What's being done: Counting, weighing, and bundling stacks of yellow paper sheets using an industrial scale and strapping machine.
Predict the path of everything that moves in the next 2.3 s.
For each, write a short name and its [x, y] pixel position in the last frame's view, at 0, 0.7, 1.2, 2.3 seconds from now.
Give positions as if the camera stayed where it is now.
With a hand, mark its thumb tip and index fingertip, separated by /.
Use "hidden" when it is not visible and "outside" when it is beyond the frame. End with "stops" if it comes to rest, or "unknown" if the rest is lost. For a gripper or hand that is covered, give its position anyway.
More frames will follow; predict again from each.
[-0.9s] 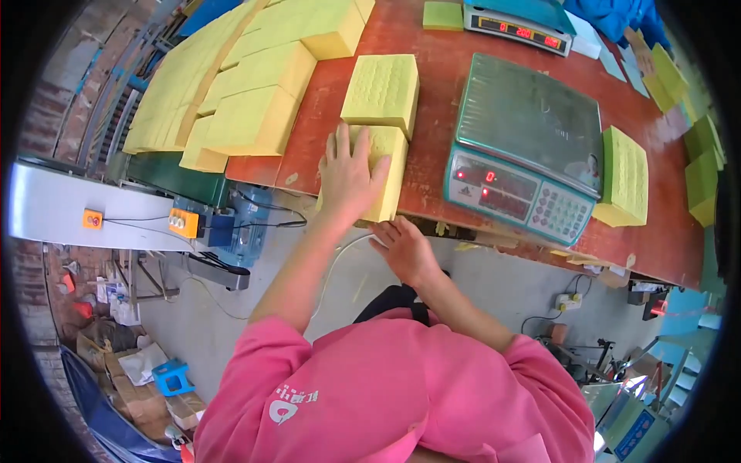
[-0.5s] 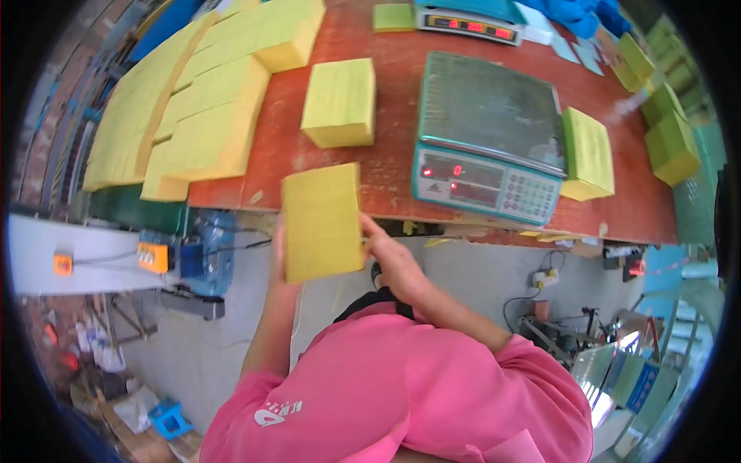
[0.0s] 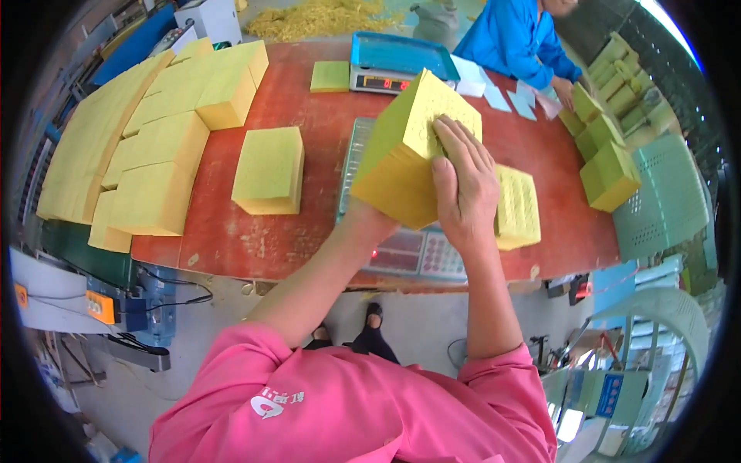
stack of yellow paper sheets: [415, 148] [428, 168] stops
stack of yellow paper sheets: [269, 170] [279, 174] [247, 218] [459, 91]
left hand: [390, 155]/[411, 140] [280, 205]/[272, 157] [209, 267]/[212, 262] [426, 41]/[434, 53]
right hand: [439, 159]/[444, 127] [424, 189]/[423, 151] [262, 206]/[266, 186] [503, 114]/[480, 109]

